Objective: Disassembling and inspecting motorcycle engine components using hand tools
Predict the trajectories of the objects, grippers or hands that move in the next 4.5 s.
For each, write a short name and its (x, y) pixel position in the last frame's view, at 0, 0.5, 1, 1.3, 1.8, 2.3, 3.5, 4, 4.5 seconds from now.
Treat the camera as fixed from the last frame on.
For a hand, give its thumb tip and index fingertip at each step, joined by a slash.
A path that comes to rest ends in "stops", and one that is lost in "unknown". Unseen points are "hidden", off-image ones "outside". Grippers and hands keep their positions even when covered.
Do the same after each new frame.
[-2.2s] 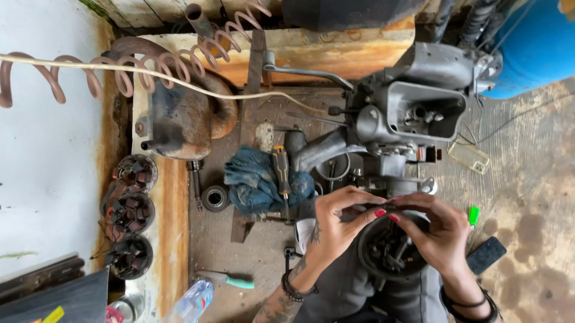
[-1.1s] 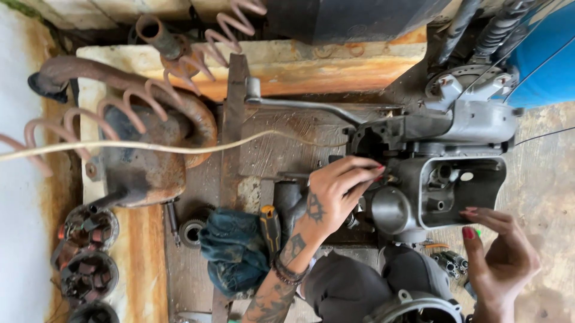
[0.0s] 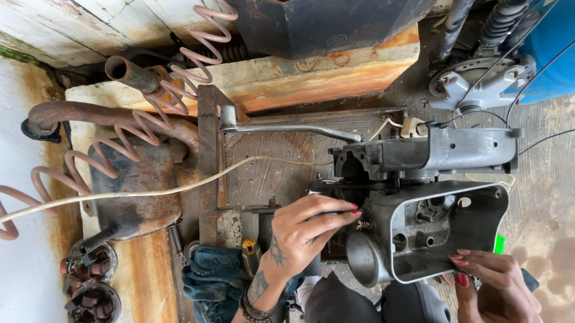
small dark bolt: (361, 214) (360, 212) (355, 215) (353, 215) (350, 216) (349, 216) hidden hidden hidden
left hand: (347, 219)/(358, 215) (357, 217)/(355, 207) (348, 215)/(349, 210) (343, 214)/(348, 210) (348, 218)/(348, 209) (346, 218)/(350, 206) (341, 214)/(347, 208) (347, 217)/(351, 208) (349, 219)/(352, 212)
right hand: (460, 264)/(457, 262) (461, 264)/(457, 259) (460, 265)/(457, 262) (461, 265)/(457, 263) (460, 264)/(455, 260) (462, 264)/(455, 258) (492, 289)/(490, 277) unknown

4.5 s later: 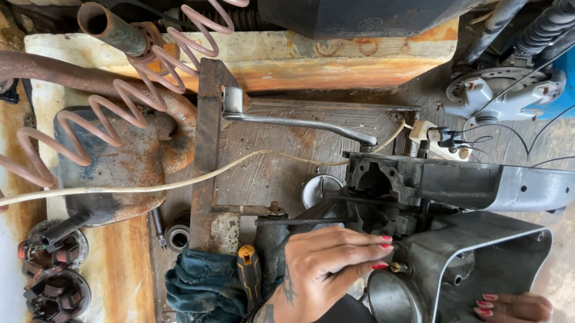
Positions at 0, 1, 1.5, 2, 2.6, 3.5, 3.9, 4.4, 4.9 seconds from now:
small dark bolt: hidden (386, 250) (392, 254) (392, 252) (394, 254) (390, 255) (390, 245) (366, 240) (363, 230)
left hand: (386, 262)/(390, 253) (382, 255)/(384, 244) (387, 261)/(389, 250) (388, 256)/(391, 244) (384, 257)/(393, 251) (388, 266)/(382, 251) (385, 249)/(384, 237) (365, 243)/(362, 226) (358, 233)/(358, 218)
right hand: (532, 321)/(520, 312) (470, 309)/(477, 297) (476, 304)/(477, 301) (476, 304)/(472, 297) (473, 304)/(474, 301) (470, 310)/(470, 300) (472, 310)/(468, 298) outside/(464, 307) outside/(467, 312)

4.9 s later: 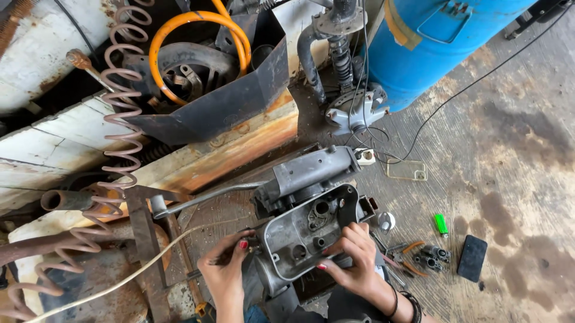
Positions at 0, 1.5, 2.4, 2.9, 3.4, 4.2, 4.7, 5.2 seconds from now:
left hand: (248, 242)/(245, 234) (247, 244)/(248, 232) (247, 242)/(240, 232) (244, 243)/(241, 232) (248, 259)/(241, 245) (249, 240)/(237, 226) (253, 245)/(250, 240) (242, 302)/(227, 280)
right hand: (319, 265)/(331, 256) (320, 265)/(333, 259) (320, 263)/(330, 253) (319, 266)/(328, 257) (405, 242)/(405, 239) (384, 225)/(383, 224) (384, 255)/(384, 253) (437, 285)/(437, 283)

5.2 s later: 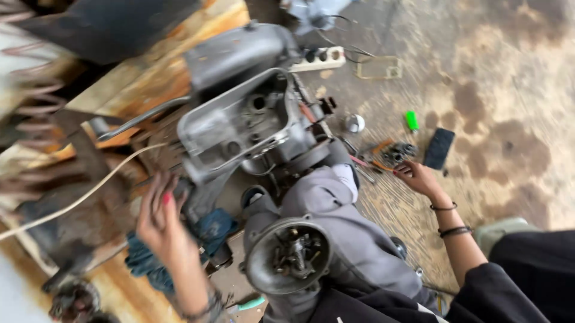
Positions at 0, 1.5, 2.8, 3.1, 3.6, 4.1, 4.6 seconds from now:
silver combination wrench: hidden hidden (100, 99) (113, 97) (124, 113) (129, 122) (117, 107)
left hand: (169, 194)/(157, 178) (233, 270)/(227, 252) (138, 148)/(130, 136) (127, 141)/(125, 130) (151, 146)/(150, 135) (156, 146)/(158, 134) (153, 149)/(159, 137)
right hand: (393, 172)/(394, 171) (363, 193)/(368, 189) (117, 142)/(112, 131) (105, 99)/(122, 108) (118, 115)/(134, 124) (123, 138)/(133, 132) (108, 111)/(126, 121)

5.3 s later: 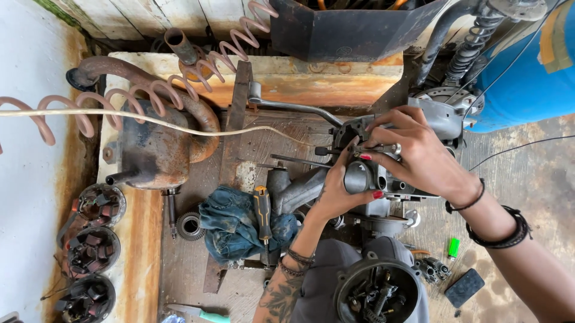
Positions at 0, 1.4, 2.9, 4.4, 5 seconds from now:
silver combination wrench: (379, 149) (380, 122) (378, 119) (457, 137) (455, 137)
left hand: (381, 194)/(356, 136) (351, 146)/(347, 146) (347, 148)/(339, 138) (346, 143)/(341, 147) (352, 140)/(348, 138)
right hand: (367, 155)/(375, 149) (367, 120)/(375, 133) (363, 119)/(372, 131) (458, 143)/(446, 128) (456, 144)/(444, 129)

